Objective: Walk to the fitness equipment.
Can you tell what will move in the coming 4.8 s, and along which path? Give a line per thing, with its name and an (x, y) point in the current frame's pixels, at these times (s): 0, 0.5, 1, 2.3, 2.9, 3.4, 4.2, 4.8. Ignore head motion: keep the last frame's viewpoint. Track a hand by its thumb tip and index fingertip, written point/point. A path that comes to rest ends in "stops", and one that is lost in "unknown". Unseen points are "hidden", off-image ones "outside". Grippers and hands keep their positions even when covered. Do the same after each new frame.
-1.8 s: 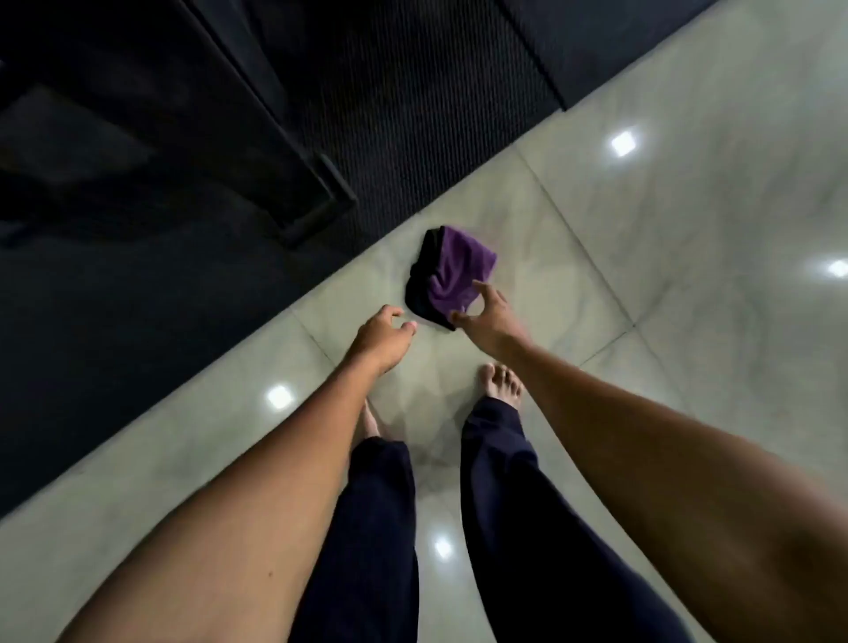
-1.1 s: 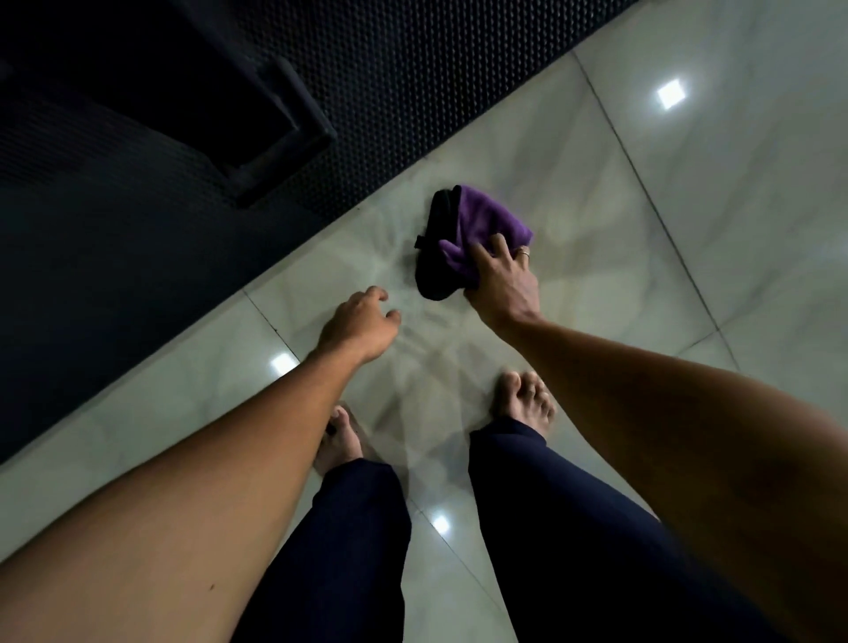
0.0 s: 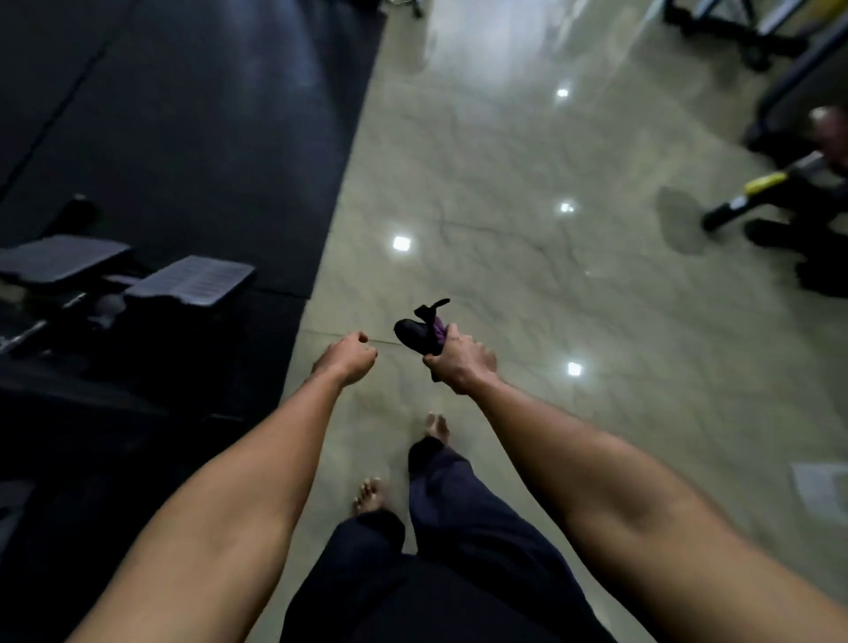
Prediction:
purple and black towel: (428, 335) (629, 477) outside outside outside outside outside outside
left hand: (372, 352)/(364, 340) (556, 432)/(548, 413) outside outside outside outside outside outside
right hand: (428, 354)/(447, 342) (627, 489)/(650, 478) outside outside outside outside outside outside

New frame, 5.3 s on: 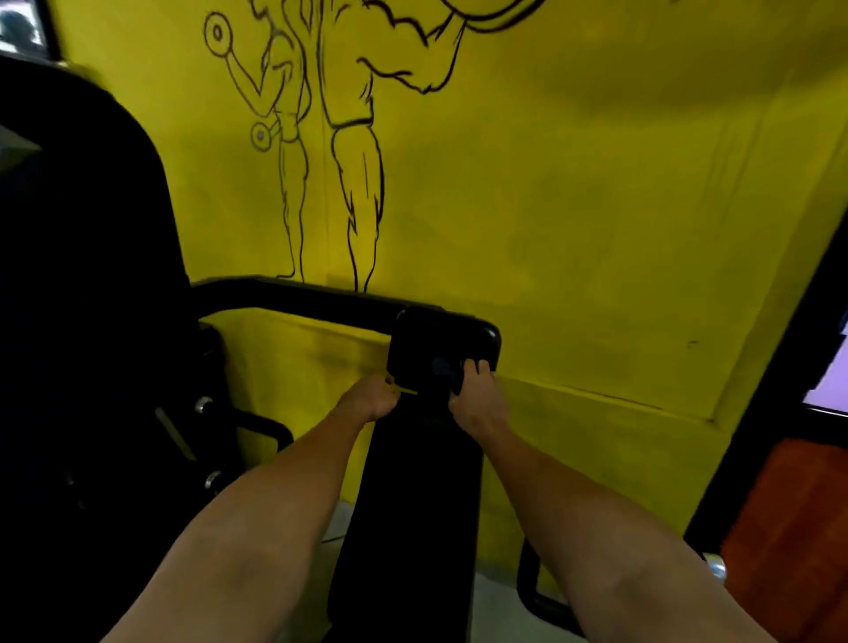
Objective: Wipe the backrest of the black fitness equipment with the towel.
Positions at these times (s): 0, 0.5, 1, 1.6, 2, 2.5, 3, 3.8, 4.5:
purple and black towel: (453, 375) (473, 325) (444, 317) (449, 318) (474, 326) (474, 324) (449, 317) (465, 318) (454, 321)
left hand: (396, 390)/(392, 384) (411, 337)/(406, 321) (416, 308)/(411, 302) (408, 319)/(410, 303) (410, 315)/(409, 299) (407, 326)/(397, 306) stops
right hand: (456, 393)/(468, 363) (428, 347)/(448, 318) (411, 330)/(424, 296) (415, 327)/(431, 302) (443, 330)/(461, 308) (442, 338)/(457, 304) (426, 330)/(432, 305) (442, 318)/(457, 306) (430, 343)/(440, 312)

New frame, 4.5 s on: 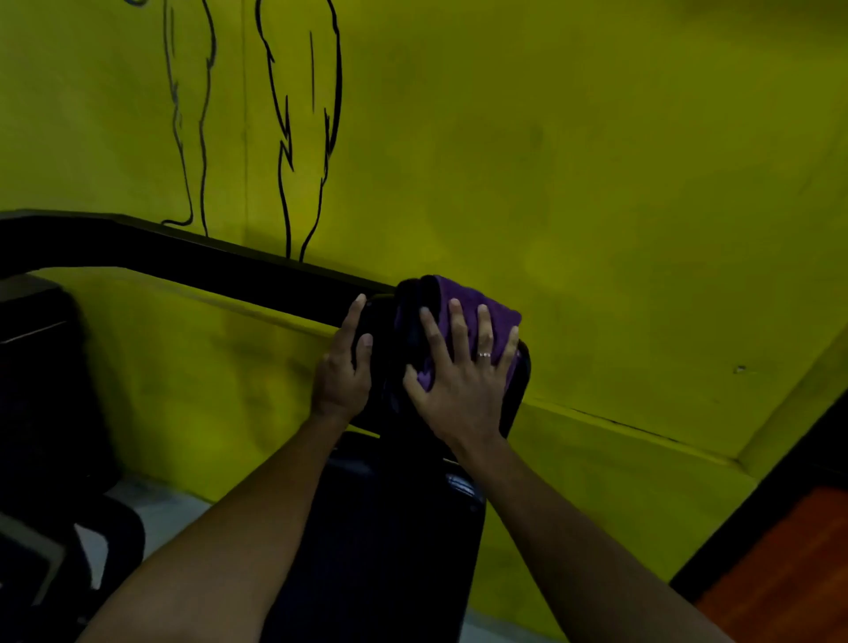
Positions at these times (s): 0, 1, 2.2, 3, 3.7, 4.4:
purple and black towel: (457, 329) (507, 368) (408, 340) (425, 383) (375, 370) (414, 393)
left hand: (366, 334)/(357, 298) (364, 335)/(360, 299) (344, 357)/(345, 342) (350, 396)/(337, 363) (327, 438)/(331, 431) (338, 459)/(327, 436)
right hand: (413, 363)/(433, 311) (448, 377)/(485, 328) (375, 373)/(365, 316) (393, 429)/(383, 369) (351, 427)/(331, 368) (399, 444)/(366, 402)

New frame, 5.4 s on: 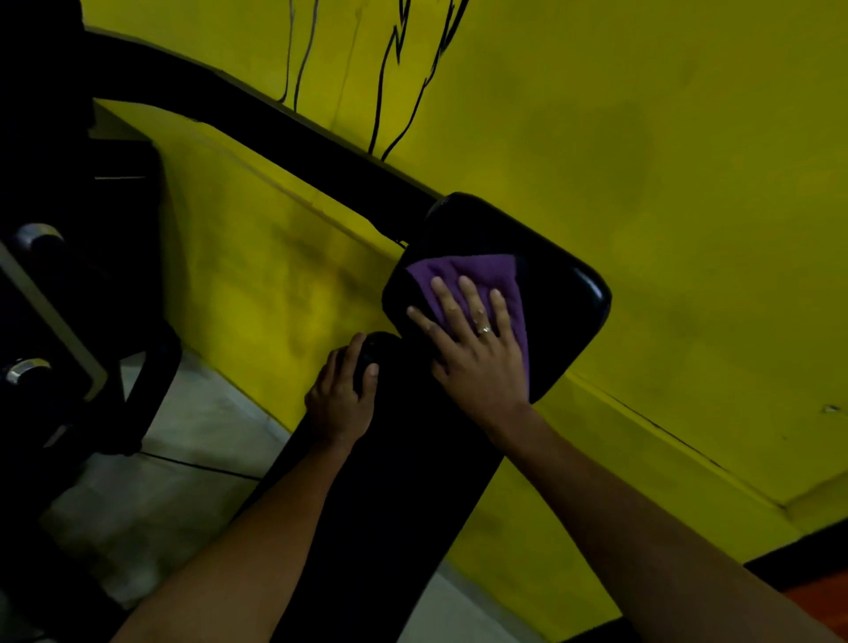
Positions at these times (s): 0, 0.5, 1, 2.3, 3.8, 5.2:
purple and black towel: (470, 308) (448, 305) (518, 370) (378, 386) (384, 380) (360, 436)
left hand: (372, 358)/(361, 334) (370, 359)/(360, 334) (370, 361)/(361, 334) (273, 433)/(287, 436) (315, 420)/(306, 395) (315, 460)/(290, 428)
right hand: (438, 348)/(425, 297) (418, 337)/(403, 287) (479, 385)/(521, 350) (354, 430)/(345, 383) (367, 427)/(363, 375) (380, 502)/(347, 443)

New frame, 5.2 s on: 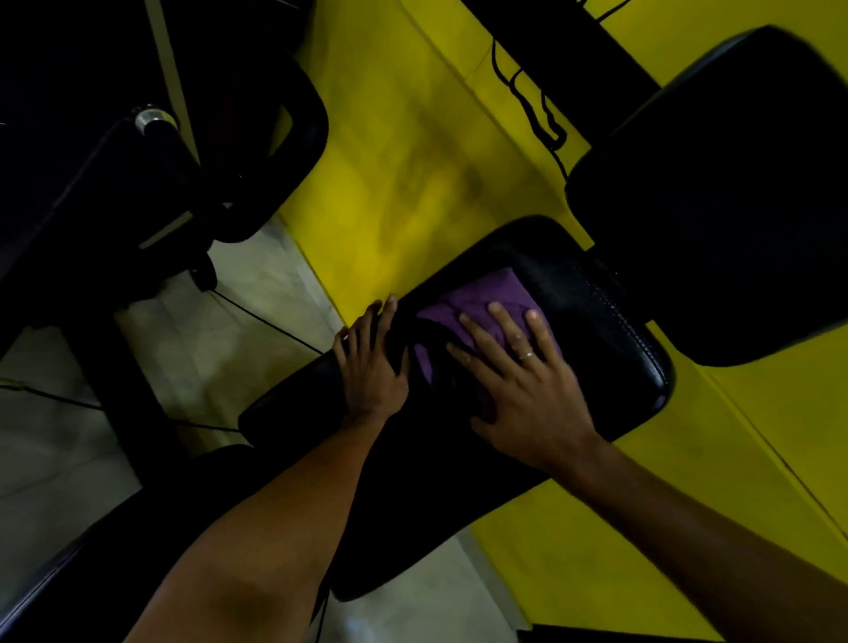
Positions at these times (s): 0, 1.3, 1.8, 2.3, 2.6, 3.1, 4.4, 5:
purple and black towel: (474, 331) (514, 320) (534, 346) (603, 391) (530, 451) (505, 475) (489, 359) (416, 330)
left hand: (405, 344)/(388, 301) (405, 332)/(393, 296) (415, 333)/(402, 296) (438, 346)/(425, 302) (435, 345)/(422, 303) (434, 346)/(423, 303) (366, 376)/(349, 339) (343, 387)/(324, 353)
right hand: (471, 412)/(459, 333) (455, 340)/(487, 298) (463, 361)/(515, 325) (508, 386)/(590, 368) (466, 452)/(537, 439) (457, 465)/(537, 489) (421, 387)/(457, 331) (365, 380)/(382, 314)

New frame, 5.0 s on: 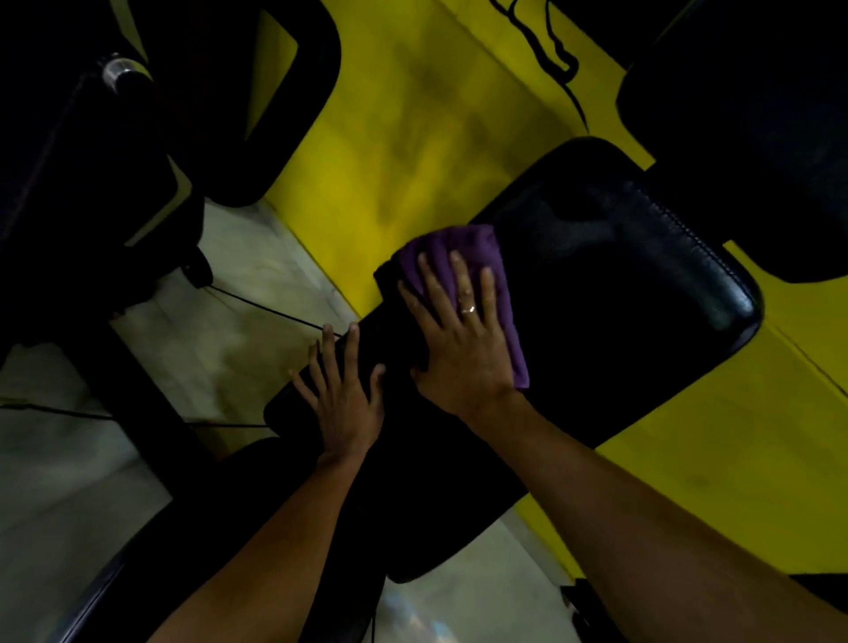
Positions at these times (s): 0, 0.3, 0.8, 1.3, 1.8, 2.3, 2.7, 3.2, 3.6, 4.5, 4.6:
purple and black towel: (453, 289) (425, 333) (404, 298) (398, 302) (431, 283) (434, 332) (453, 344) (447, 393) (516, 382) (489, 488) (517, 483)
left hand: (376, 363)/(350, 330) (371, 378)/(347, 334) (368, 370)/(344, 336) (378, 373)/(347, 335) (374, 364)/(348, 329) (370, 371)/(349, 333) (371, 371)/(348, 331) (377, 381)/(353, 343) (386, 381)/(357, 346) (412, 421)/(380, 384) (413, 421)/(379, 384)
right hand: (404, 350)/(413, 276) (428, 392)/(410, 326) (379, 373)/(364, 301) (365, 357)/(355, 292) (390, 340)/(395, 271) (409, 373)/(413, 317) (421, 383)/(428, 323) (422, 416)/(426, 361) (475, 404)/(502, 355) (438, 512)/(483, 464) (458, 496)/(521, 457)

